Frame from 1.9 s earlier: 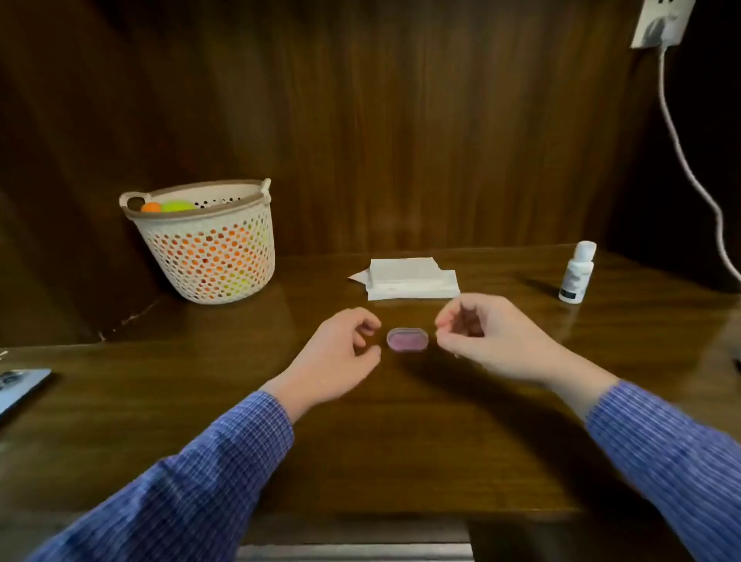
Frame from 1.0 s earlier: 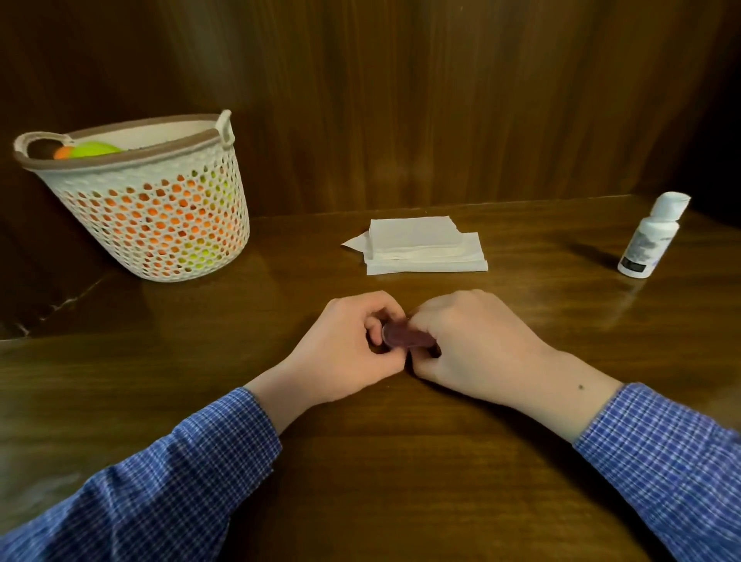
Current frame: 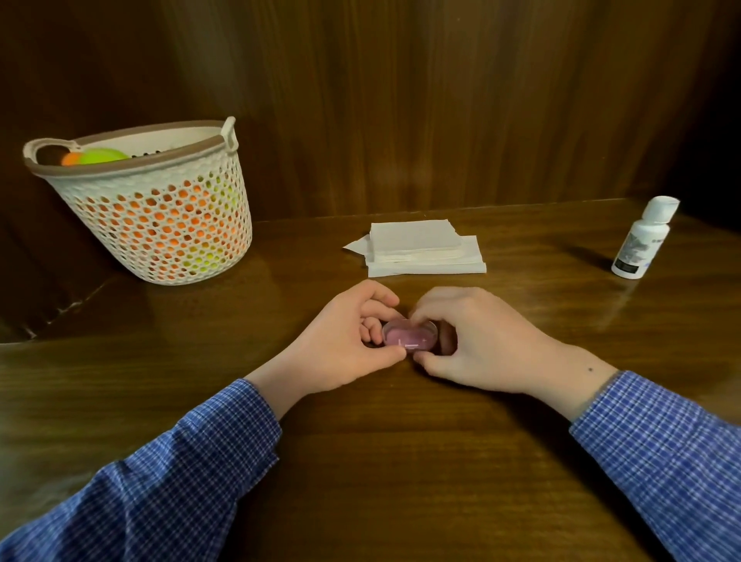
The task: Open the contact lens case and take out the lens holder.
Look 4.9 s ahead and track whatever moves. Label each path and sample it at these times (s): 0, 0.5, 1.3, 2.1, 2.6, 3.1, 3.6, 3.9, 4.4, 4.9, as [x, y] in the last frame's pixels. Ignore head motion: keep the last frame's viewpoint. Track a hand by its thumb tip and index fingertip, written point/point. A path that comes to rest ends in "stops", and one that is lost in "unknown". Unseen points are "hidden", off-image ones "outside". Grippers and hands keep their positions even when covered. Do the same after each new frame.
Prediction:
clear hinged contact lens case: [410, 336] [415, 329] [411, 320] [408, 318] stops
left hand: [405, 351]/[401, 302] [408, 352]/[395, 296] [413, 341]/[386, 288] [413, 340]/[379, 273] [413, 340]/[382, 279] [414, 337]/[384, 292] [413, 336]/[388, 320] [413, 336]/[406, 317] stops
right hand: [409, 352]/[404, 338] [426, 298]/[420, 309] [430, 295]/[425, 284] [414, 337]/[401, 313] [414, 334]/[405, 308] [410, 328]/[404, 294] [415, 324]/[418, 303] [419, 322]/[422, 302] [418, 317]/[421, 300] [412, 329]/[415, 321]

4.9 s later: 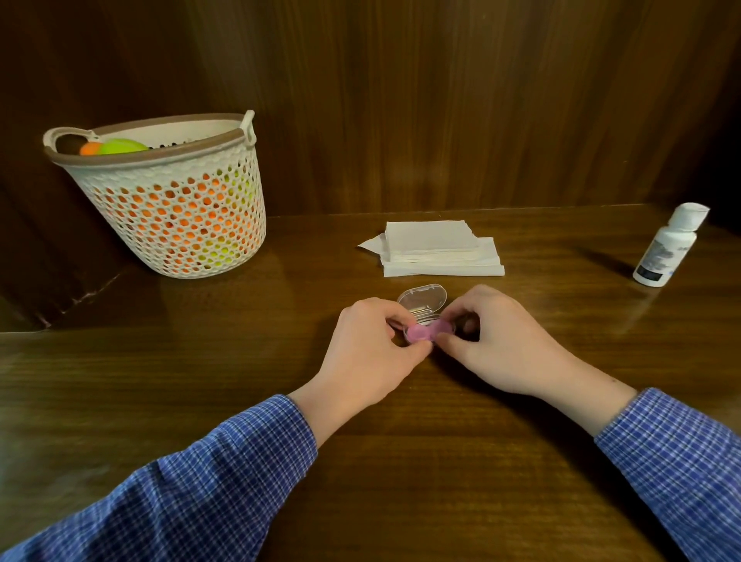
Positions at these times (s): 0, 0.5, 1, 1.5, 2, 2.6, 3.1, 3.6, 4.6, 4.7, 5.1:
translucent two-well lens holder: [428, 333] [428, 330] [434, 327] [447, 366] [444, 368] [444, 368] [445, 368] [441, 371] [440, 374] stops
round pink lens holder cap: [440, 329] [440, 327] [443, 321] [459, 361] [457, 365] [457, 365] [454, 364] [455, 368] stops
round pink lens holder cap: [417, 334] [416, 333] [424, 329] [434, 367] [431, 368] [431, 368] [433, 367] [433, 372] [432, 374] [432, 373] [424, 375]
left hand: [430, 336]/[423, 322] [431, 338]/[423, 325] [429, 340]/[406, 318] [417, 335]/[403, 272] [416, 333]/[418, 314] [408, 320]/[420, 317] [445, 371]/[447, 361] [442, 375]/[451, 363] [439, 377]/[448, 368] [438, 378]/[447, 367] [433, 381]/[440, 371]
right hand: [430, 331]/[432, 323] [432, 338]/[435, 319] [435, 318]/[439, 315] [445, 351]/[452, 353] [439, 324]/[430, 320] [438, 325]/[430, 321] [449, 366]/[449, 351] [437, 386]/[443, 374] stops

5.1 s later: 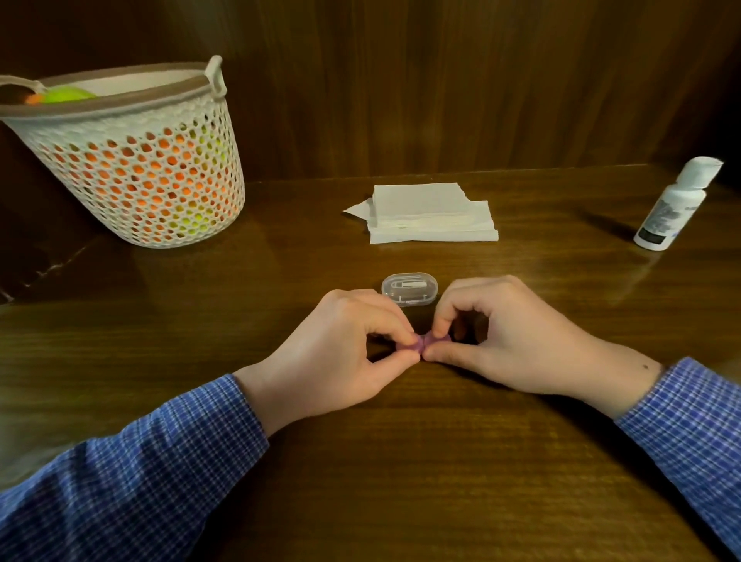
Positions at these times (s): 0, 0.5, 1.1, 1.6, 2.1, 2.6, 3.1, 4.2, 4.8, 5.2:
right hand: [423, 356]/[429, 344] [422, 353]/[423, 322] [423, 354]/[419, 310] [430, 350]/[418, 305] [430, 351]/[423, 313] [427, 347]/[425, 311] [431, 348]/[436, 319] [422, 353]/[423, 323] [423, 356]/[421, 316] [428, 347]/[420, 307]

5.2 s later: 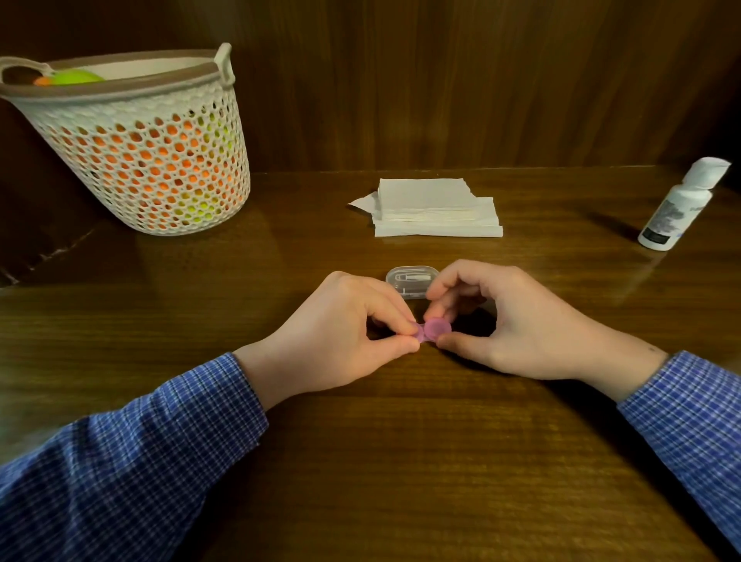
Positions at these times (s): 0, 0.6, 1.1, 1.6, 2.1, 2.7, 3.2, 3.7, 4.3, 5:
round pink lens holder cap: [438, 329] [437, 329] [437, 329] [437, 327] [438, 329] [449, 291] [462, 296] [460, 295] [460, 295] hidden
round pink lens holder cap: hidden hidden hidden [415, 333] [416, 333] [414, 334] [411, 334] [411, 333] [418, 337] [433, 331]
left hand: [416, 336]/[424, 327] [418, 337]/[426, 328] [417, 336]/[425, 327] [417, 336]/[425, 327] [417, 336]/[425, 327] [418, 337]/[426, 328] [417, 336]/[425, 327] [418, 336]/[425, 325] [403, 334]/[430, 280] [426, 332]/[424, 282]
right hand: [431, 338]/[424, 299] [432, 346]/[421, 308] [434, 344]/[423, 309] [434, 337]/[424, 312] [431, 337]/[425, 311] [451, 300]/[424, 282] [456, 299]/[453, 276] [446, 334]/[446, 294] [447, 325]/[457, 302] [425, 347]/[436, 315]

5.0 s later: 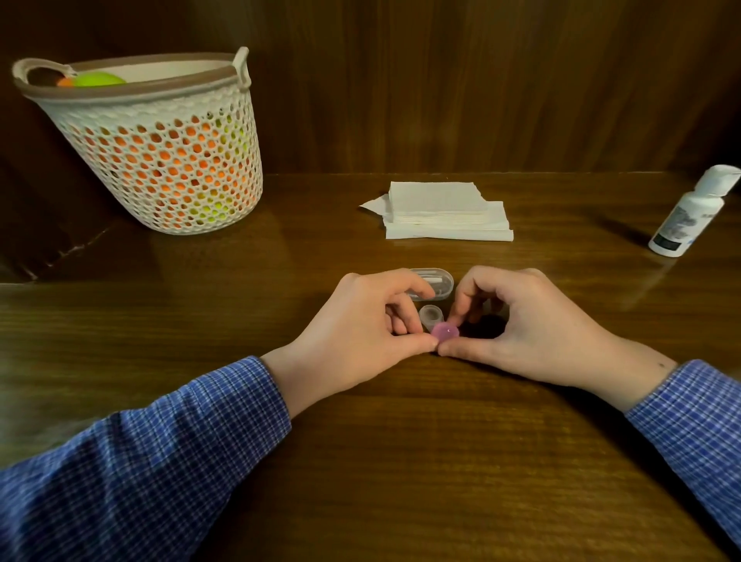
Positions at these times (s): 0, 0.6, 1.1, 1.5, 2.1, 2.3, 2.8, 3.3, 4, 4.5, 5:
left hand: [438, 334]/[437, 285] [431, 341]/[441, 270] [430, 341]/[435, 283] [431, 343]/[428, 282] stops
right hand: [439, 349]/[449, 317] [447, 346]/[441, 323] [433, 346]/[435, 336] [433, 347]/[438, 338] [435, 345]/[432, 313] [438, 346]/[429, 301] [436, 347]/[432, 307] stops

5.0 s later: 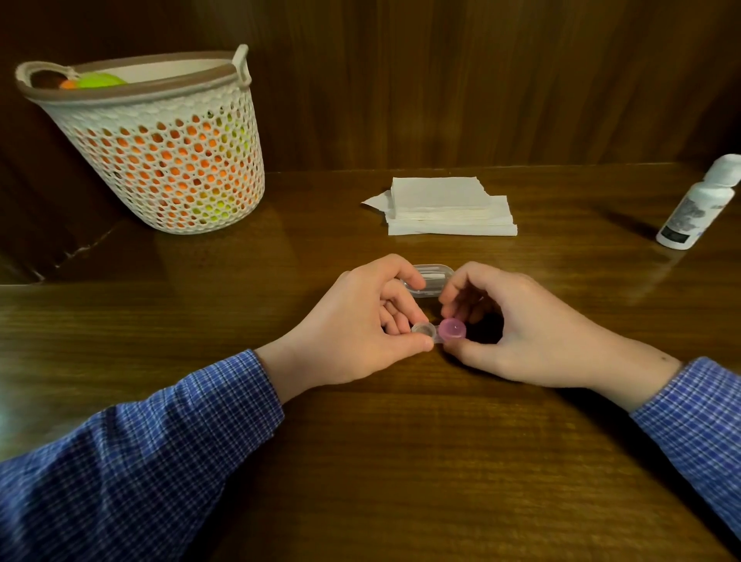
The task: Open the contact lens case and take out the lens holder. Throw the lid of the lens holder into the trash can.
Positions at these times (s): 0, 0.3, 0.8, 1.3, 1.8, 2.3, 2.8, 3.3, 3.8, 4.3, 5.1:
translucent two-well lens holder: [438, 333] [437, 332] [437, 333] [437, 332] [437, 332] [438, 332] [438, 333] [438, 331] [419, 324] outside outside
round pink lens holder cap: [452, 330] [451, 329] [451, 329] [452, 329] [471, 276] [508, 289] [502, 293] [500, 299] [500, 299] [500, 299] hidden
left hand: [432, 339]/[427, 282] [433, 340]/[426, 283] [431, 339]/[427, 281] [432, 338]/[427, 284] [430, 337]/[425, 282] [431, 338]/[428, 285] [429, 339]/[429, 285] [431, 337]/[430, 281] [413, 338]/[401, 264] outside outside
right hand: [439, 342]/[438, 308] [445, 342]/[439, 308] [442, 346]/[436, 310] [438, 341]/[435, 317] [482, 292]/[464, 252] [503, 298]/[498, 265] [497, 300]/[493, 258] [451, 347]/[438, 286] [430, 337]/[420, 253] outside outside

